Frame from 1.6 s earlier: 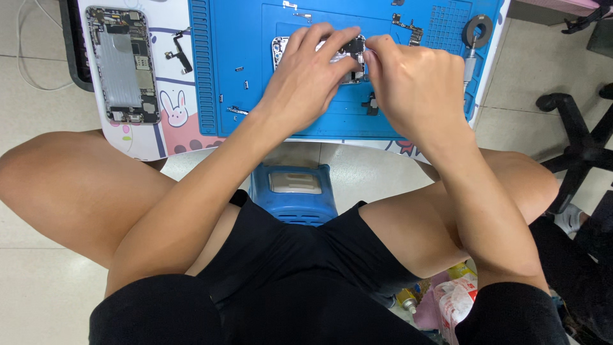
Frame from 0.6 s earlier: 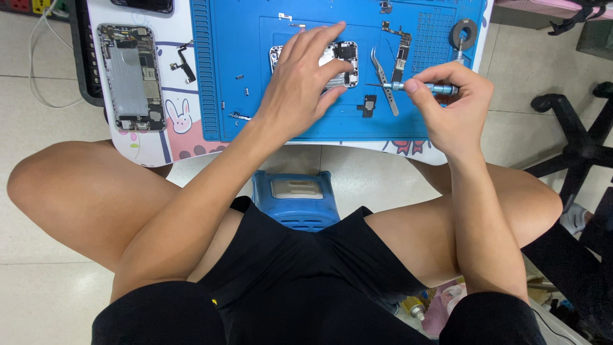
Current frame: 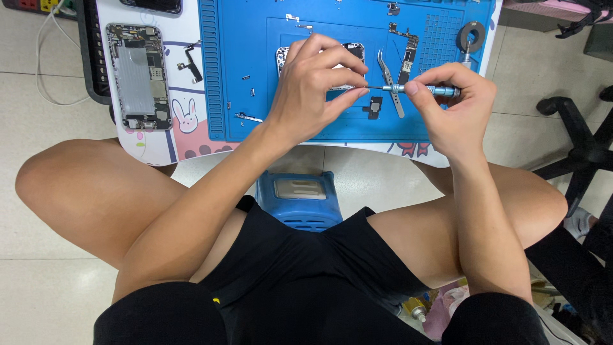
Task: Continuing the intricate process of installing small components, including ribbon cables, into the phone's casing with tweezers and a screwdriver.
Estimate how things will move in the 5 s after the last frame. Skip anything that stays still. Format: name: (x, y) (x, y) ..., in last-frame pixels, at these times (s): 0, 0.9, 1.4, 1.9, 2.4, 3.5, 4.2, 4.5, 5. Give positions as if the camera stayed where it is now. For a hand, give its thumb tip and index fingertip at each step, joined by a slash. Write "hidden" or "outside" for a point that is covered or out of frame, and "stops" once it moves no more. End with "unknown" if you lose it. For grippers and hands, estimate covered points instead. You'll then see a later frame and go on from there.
blue precision screwdriver: (421, 89) (431, 86) (446, 60) (434, 61) (400, 60) (385, 65) (496, 60) (465, 76) (462, 66)
left hand: (369, 89)/(366, 84) (370, 93)/(373, 93) (347, 86)/(341, 92) (345, 86)/(342, 91) (348, 102)/(346, 79) (353, 110)/(346, 75) stops
right hand: (411, 79)/(415, 83) (410, 84)/(400, 84) (424, 50)/(420, 56) (407, 54)/(406, 58) (379, 53)/(381, 59) (362, 48)/(372, 47) (487, 48)/(490, 41) (460, 72)/(465, 62) (458, 76)/(455, 61)

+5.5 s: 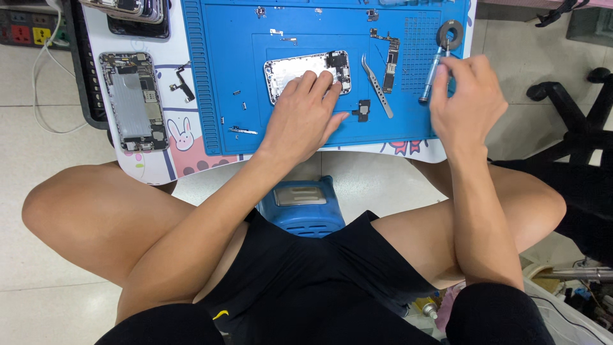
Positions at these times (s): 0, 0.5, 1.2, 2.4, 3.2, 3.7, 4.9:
silver precision screwdriver: hidden (459, 69) (391, 25) (355, 52) (356, 52) (353, 61) (347, 66)
right hand: (438, 67)/(443, 61) (459, 73)/(468, 72) (395, 21)/(397, 34) (356, 50)/(368, 62) (351, 44)/(368, 56) (344, 46)/(360, 55) (363, 79)/(357, 48)

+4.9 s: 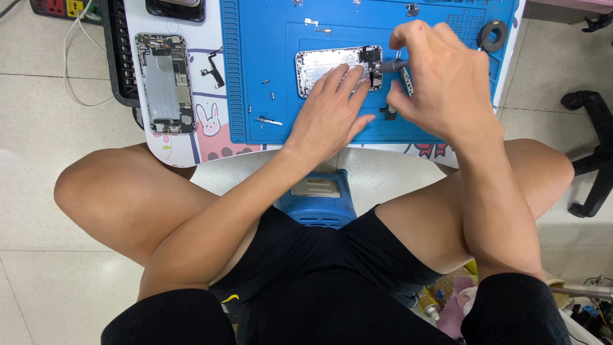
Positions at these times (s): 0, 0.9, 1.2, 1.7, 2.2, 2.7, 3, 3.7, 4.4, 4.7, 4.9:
silver precision screwdriver: (391, 66) (400, 71) (402, 77) (408, 76) (408, 75) (434, 71) (452, 79) (487, 63) (502, 87) (498, 81) (495, 84)
left hand: (375, 117)/(366, 79) (374, 117)/(367, 78) (373, 117)/(370, 80) (373, 117)/(371, 80) (375, 118)/(371, 80) (374, 106)/(371, 75) (378, 82)/(375, 64) (353, 82)/(349, 78) (344, 73)/(349, 80) (336, 72)/(344, 75) (333, 71)/(342, 75)
right hand: (399, 77)/(398, 45) (391, 68)/(395, 51) (396, 74)/(401, 52) (395, 72)/(404, 50) (396, 71)/(405, 50) (415, 57)/(434, 40) (439, 59)/(455, 47) (476, 52)/(489, 53) (492, 81)/(510, 67) (490, 74)/(503, 62) (486, 71)/(477, 68)

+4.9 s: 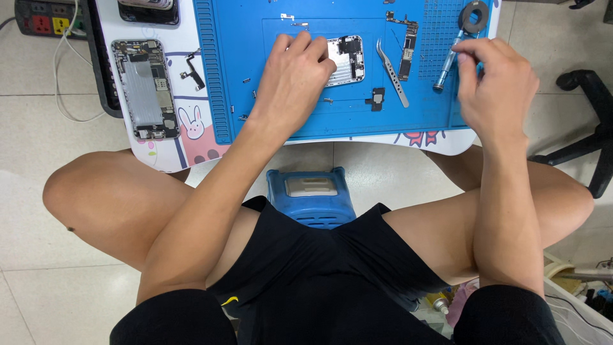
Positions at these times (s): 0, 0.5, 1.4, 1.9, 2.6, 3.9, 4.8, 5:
blue precision screwdriver: (448, 61) (458, 60) (374, 57) (377, 49) (395, 40) (437, 62) (428, 79) (426, 80)
left hand: (311, 66)/(320, 69) (312, 74)/(320, 78) (312, 73)/(319, 75) (324, 76)/(326, 68) (341, 67)/(336, 69) (360, 86)/(357, 64) (360, 89)/(349, 58) (360, 91)/(348, 59)
right hand: (465, 54)/(455, 51) (459, 69)/(453, 61) (375, 50)/(363, 56) (383, 37)/(370, 45) (399, 36)/(383, 39) (413, 59)/(422, 53) (400, 77)/(404, 73) (396, 79)/(400, 75)

